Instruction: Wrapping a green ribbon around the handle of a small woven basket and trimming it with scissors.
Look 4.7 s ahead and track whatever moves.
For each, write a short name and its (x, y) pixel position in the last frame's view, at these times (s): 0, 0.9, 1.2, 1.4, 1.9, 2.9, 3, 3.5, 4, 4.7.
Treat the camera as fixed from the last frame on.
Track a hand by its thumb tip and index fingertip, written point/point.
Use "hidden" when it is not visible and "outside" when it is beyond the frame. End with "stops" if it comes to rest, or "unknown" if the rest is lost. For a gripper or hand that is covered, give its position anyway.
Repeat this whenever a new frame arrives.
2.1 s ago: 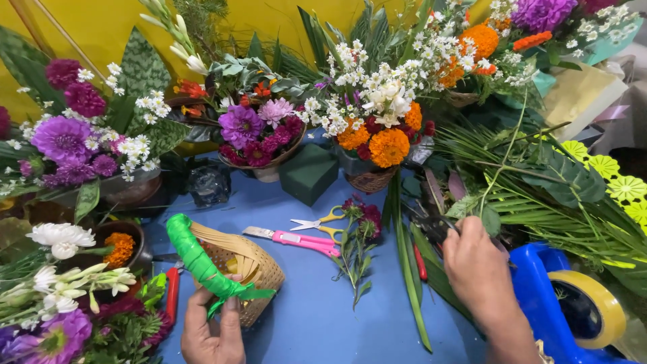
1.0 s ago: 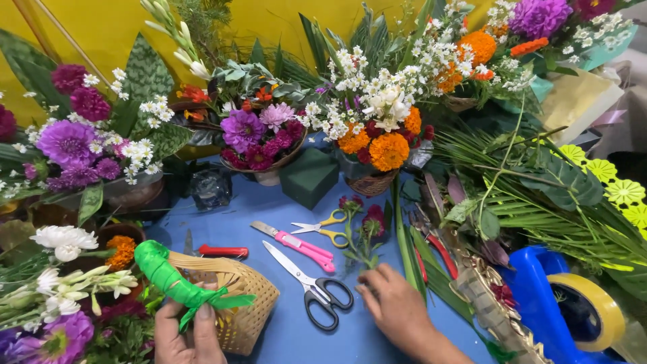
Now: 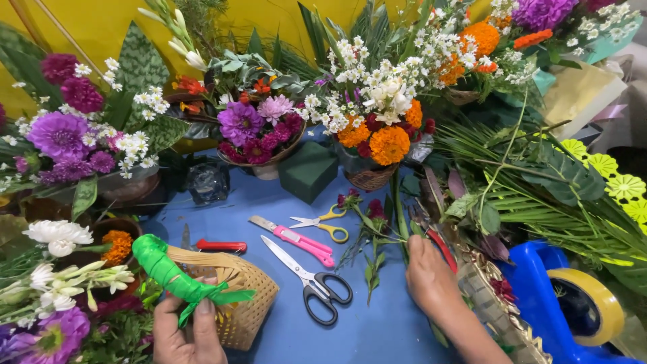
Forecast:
small woven basket: (228, 295) (228, 295) (229, 296) (228, 296) (227, 295) (242, 303) (249, 307) (270, 315) (270, 284) (275, 287)
green ribbon: (177, 280) (177, 279) (178, 280) (177, 280) (171, 280) (191, 278) (195, 278) (214, 264) (210, 238) (219, 231)
black-handled scissors: (308, 278) (308, 278) (308, 278) (308, 278) (308, 278) (305, 280) (307, 281) (323, 289) (336, 266) (339, 292)
long narrow green leaves: (407, 241) (409, 202) (427, 241) stops
left hand: (203, 300)/(193, 284) (204, 298)/(197, 285) (205, 299)/(198, 286) (203, 300)/(196, 286) (200, 300)/(188, 285) (217, 298)/(206, 287) (215, 297)/(204, 285) (226, 277)/(221, 262) (225, 254)/(215, 241) (239, 254)/(232, 238)
right hand: (420, 268)/(415, 261) (421, 240)/(407, 209) (411, 232)/(386, 213) (410, 230)/(406, 227) (413, 207)/(405, 194) (304, 304)/(320, 278) (313, 305)/(323, 280) (352, 301)/(345, 296) (350, 281)/(342, 272) (377, 319)/(328, 320)

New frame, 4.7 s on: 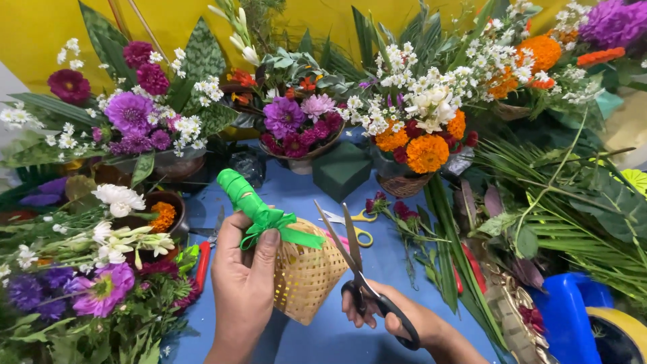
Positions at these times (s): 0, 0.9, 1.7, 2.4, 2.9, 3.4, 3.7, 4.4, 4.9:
small woven basket: (299, 268) (301, 269) (298, 266) (305, 267) (314, 269) stops
green ribbon: (256, 209) (264, 212) (261, 212) (272, 213) (283, 213) stops
black-handled scissors: (360, 280) (345, 284) (347, 286) (349, 282) (353, 279) stops
left hand: (272, 232)/(266, 218) (289, 236)/(283, 222) (287, 241)/(276, 230) (295, 242)/(289, 225) (307, 242)/(302, 228) stops
right hand: (393, 314)/(344, 311) (373, 328)/(353, 323) (367, 328)/(363, 320) (372, 325)/(353, 319) (379, 321)/(357, 317) (368, 319)/(362, 316) (364, 321)/(358, 317) (361, 316)/(362, 313) (367, 318)/(359, 311)

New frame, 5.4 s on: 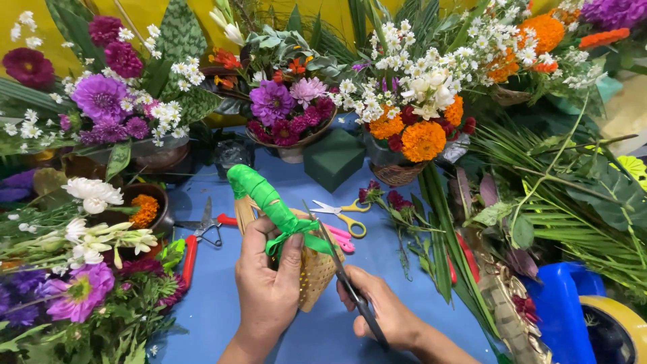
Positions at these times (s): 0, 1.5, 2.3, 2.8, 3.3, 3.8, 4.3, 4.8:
small woven basket: (308, 263) (293, 256) (278, 262) (279, 269) (277, 270) (279, 277) (283, 279) (283, 284)
green ribbon: (272, 206) (259, 205) (238, 221) (232, 223) (229, 226) (232, 234) (237, 238) (242, 241)
black-handled scissors: (346, 279) (356, 259) (340, 261) (345, 272) (351, 292) (370, 296) (374, 285) (381, 283)
left hand: (298, 236)/(292, 222) (282, 223)/(265, 207) (262, 239)/(246, 214) (264, 238)/(253, 221) (262, 235)/(249, 221) (265, 245)/(261, 231) (274, 252)/(267, 238) (276, 259)/(274, 245)
right hand: (360, 322)/(344, 303) (359, 287)/(345, 270) (354, 295)/(362, 250) (357, 294)/(367, 276) (355, 316)/(362, 303) (392, 318)/(374, 296) (391, 311)/(393, 279) (379, 307)/(371, 290)

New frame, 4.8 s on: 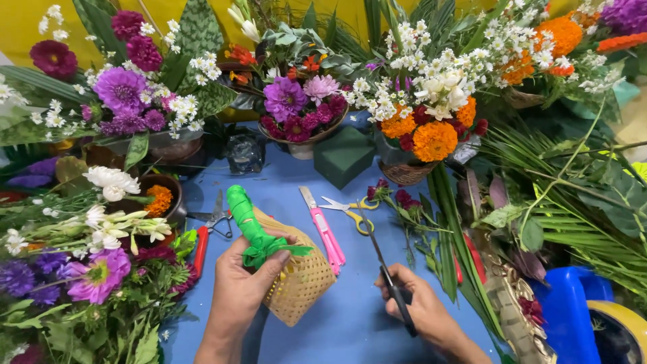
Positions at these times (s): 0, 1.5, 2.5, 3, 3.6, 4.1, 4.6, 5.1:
small woven basket: (293, 276) (297, 264) (296, 267) (298, 265) (259, 258) (257, 257) (277, 261) (279, 259)
green ribbon: (254, 233) (262, 205) (265, 208) (265, 207) (210, 205) (203, 206) (234, 204) (239, 204)
black-handled scissors: (388, 279) (321, 257) (303, 246) (309, 244) (326, 259) (304, 277) (317, 273) (317, 273)
left hand: (286, 252)/(285, 238) (294, 215)/(290, 210) (297, 219)/(293, 210) (293, 215)/(294, 206) (247, 214)/(242, 201) (243, 216)/(237, 201) (270, 218)/(266, 203) (273, 217)/(272, 202)
right hand: (386, 303)/(378, 286) (353, 282)/(347, 278) (356, 279)/(345, 281) (356, 289)/(350, 288) (337, 302)/(367, 291) (321, 306)/(334, 284) (349, 229)/(349, 218) (326, 251)/(329, 233)

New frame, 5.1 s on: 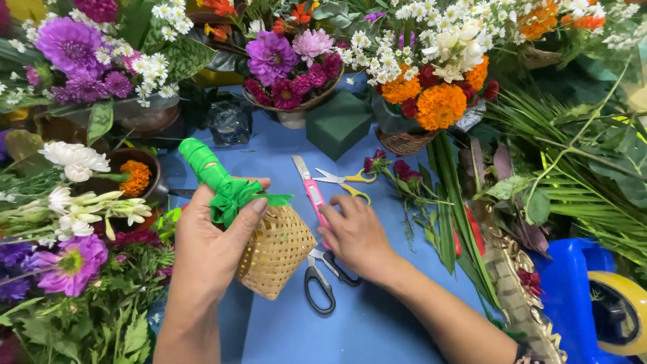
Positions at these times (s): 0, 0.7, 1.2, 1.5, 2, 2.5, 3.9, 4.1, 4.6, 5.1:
small woven basket: (271, 246) (278, 253) (242, 224) (242, 216) (228, 220) (230, 221) (239, 211) (237, 211) (251, 213) (268, 218)
green ribbon: (222, 186) (253, 185) (218, 166) (233, 165) (255, 164) (257, 188) (268, 168) (265, 165) (265, 163) (255, 162)
black-handled scissors: (318, 260) (318, 260) (308, 264) (323, 264) (355, 227) (355, 217) (400, 267) stops
left hand: (263, 200)/(260, 182) (284, 211)/(277, 178) (250, 193)/(237, 159) (274, 191)/(249, 165) (318, 202)/(290, 178) (312, 234)/(277, 198) (297, 207)/(290, 183) (295, 203)/(287, 185) (291, 196)/(286, 183) (270, 190)/(273, 190)
right hand: (321, 229)/(324, 211) (317, 236)/(316, 241) (298, 291)/(311, 247) (329, 275)/(324, 252) (359, 234)/(356, 211) (352, 225)/(351, 215) (332, 173)/(320, 158) (319, 179)/(310, 165) (320, 180)/(316, 170) (315, 186)/(310, 173)

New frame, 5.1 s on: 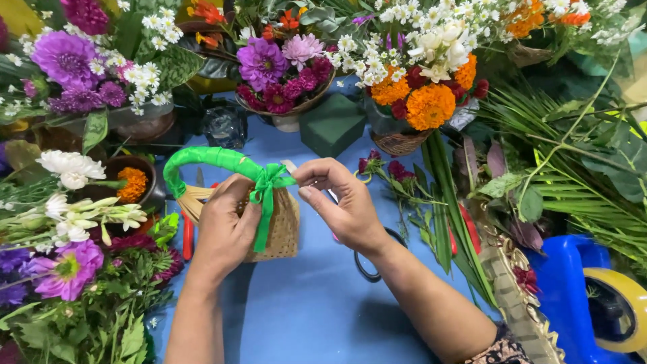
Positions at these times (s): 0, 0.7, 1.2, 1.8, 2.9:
small woven basket: (258, 220) (249, 220) (234, 207) (278, 238) (235, 209)
green ribbon: (243, 165) (246, 165) (265, 159) (248, 174) (266, 170)
left hand: (258, 193)/(263, 192) (271, 199)/(271, 191) (298, 200)/(292, 182) (256, 211)/(271, 215) (287, 213)/(282, 188)
right hand: (301, 188)/(296, 175) (310, 188)/(303, 183) (348, 190)/(342, 178) (337, 212)/(328, 203) (300, 254)/(303, 252)

